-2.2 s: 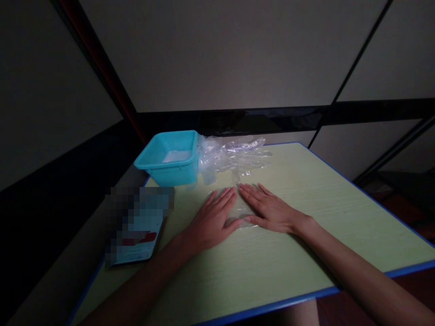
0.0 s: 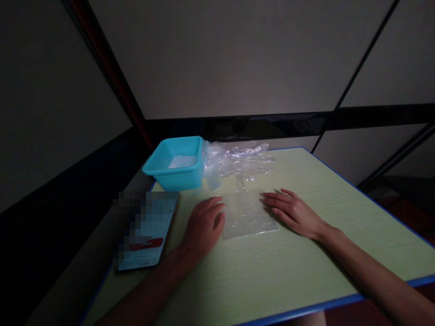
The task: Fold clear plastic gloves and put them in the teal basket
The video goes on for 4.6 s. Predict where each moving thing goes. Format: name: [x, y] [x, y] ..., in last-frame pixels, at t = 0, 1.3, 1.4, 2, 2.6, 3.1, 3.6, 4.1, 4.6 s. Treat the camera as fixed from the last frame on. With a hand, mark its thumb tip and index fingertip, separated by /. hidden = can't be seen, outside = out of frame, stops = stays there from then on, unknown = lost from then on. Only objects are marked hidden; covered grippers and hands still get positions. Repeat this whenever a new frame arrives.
clear plastic glove: [245, 214] [245, 212] [245, 212] [246, 212] [251, 214] [256, 224] [257, 234] [258, 232] [250, 228]
left hand: [221, 213]/[227, 209] [233, 226]/[238, 228] [233, 225]/[238, 229] [236, 236]/[247, 221] [233, 222]/[237, 224] [239, 220]/[237, 230] [240, 214]/[236, 220] [243, 243]/[232, 199] [227, 212]/[209, 189]
right hand: [273, 211]/[261, 203] [275, 228]/[262, 226] [273, 226]/[263, 223] [275, 218]/[264, 215] [278, 209]/[276, 213] [274, 205]/[275, 210] [270, 206]/[273, 212] [272, 204]/[272, 211] [278, 230]/[276, 220]

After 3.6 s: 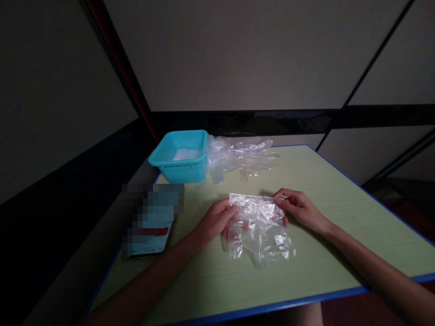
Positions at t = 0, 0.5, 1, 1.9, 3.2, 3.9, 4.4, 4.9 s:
clear plastic glove: [260, 226] [261, 225] [253, 220] [262, 218] stops
left hand: [243, 207]/[240, 213] [246, 235]/[235, 193] [231, 204]/[213, 182] [229, 203]/[228, 189] [244, 246]/[245, 210] [275, 237]/[262, 198] [258, 242]/[253, 200] [254, 240]/[249, 197]
right hand: [274, 200]/[276, 206] [275, 199]/[274, 206] [280, 224]/[279, 214] [284, 244]/[268, 195] [265, 242]/[258, 198] [266, 238]/[260, 197] [266, 241]/[260, 197] [272, 245]/[263, 196]

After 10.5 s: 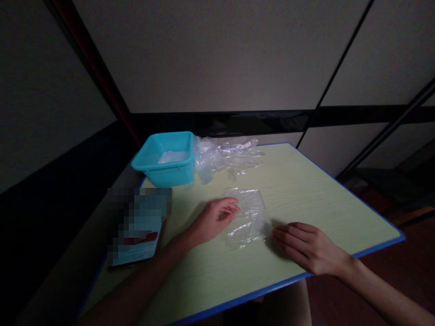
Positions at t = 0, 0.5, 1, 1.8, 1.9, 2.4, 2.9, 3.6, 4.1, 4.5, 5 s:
right hand: [286, 248]/[276, 245] [282, 248]/[271, 242] [289, 246]/[284, 246] [282, 227]/[274, 222] [279, 231]/[273, 225] [273, 238]/[267, 223] [274, 237]/[266, 223] [275, 236]/[266, 225] [279, 238]/[268, 226] [275, 230]/[269, 224] [280, 237]/[268, 223]

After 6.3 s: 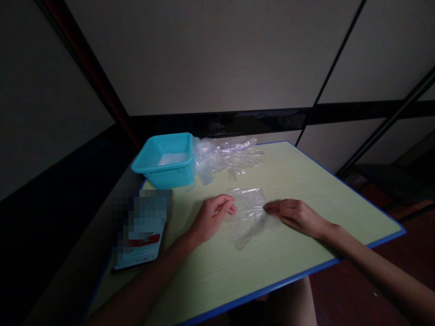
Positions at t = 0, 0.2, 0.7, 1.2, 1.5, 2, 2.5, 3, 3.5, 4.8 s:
clear plastic glove: [248, 216] [248, 214] [247, 211] [243, 197] [243, 198] [243, 198] [245, 199] [236, 201] [232, 201] [232, 201]
left hand: [233, 202]/[236, 204] [228, 201]/[231, 203] [224, 198]/[224, 202] [220, 198]/[217, 193] [222, 198]/[217, 192] [225, 199]/[218, 191] [227, 212]/[228, 191] [212, 201]/[221, 188] [247, 232]/[253, 202] [248, 244]/[255, 212]
right hand: [276, 217]/[264, 216] [278, 216]/[265, 214] [277, 213]/[265, 211] [264, 191]/[267, 198] [263, 192]/[261, 189] [267, 195]/[261, 187] [272, 195]/[259, 182] [265, 207]/[257, 208] [261, 220]/[252, 214] [264, 216]/[254, 209]

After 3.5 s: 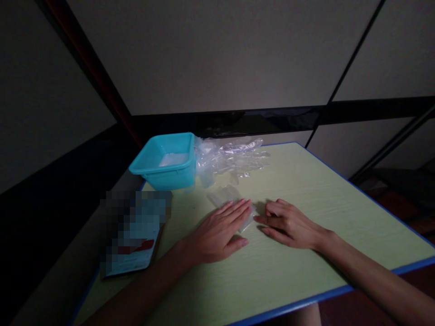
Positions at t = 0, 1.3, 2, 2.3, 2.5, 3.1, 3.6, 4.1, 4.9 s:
left hand: [248, 243]/[256, 210] [248, 257]/[257, 221] [247, 258]/[257, 221] [246, 261]/[257, 222] unknown

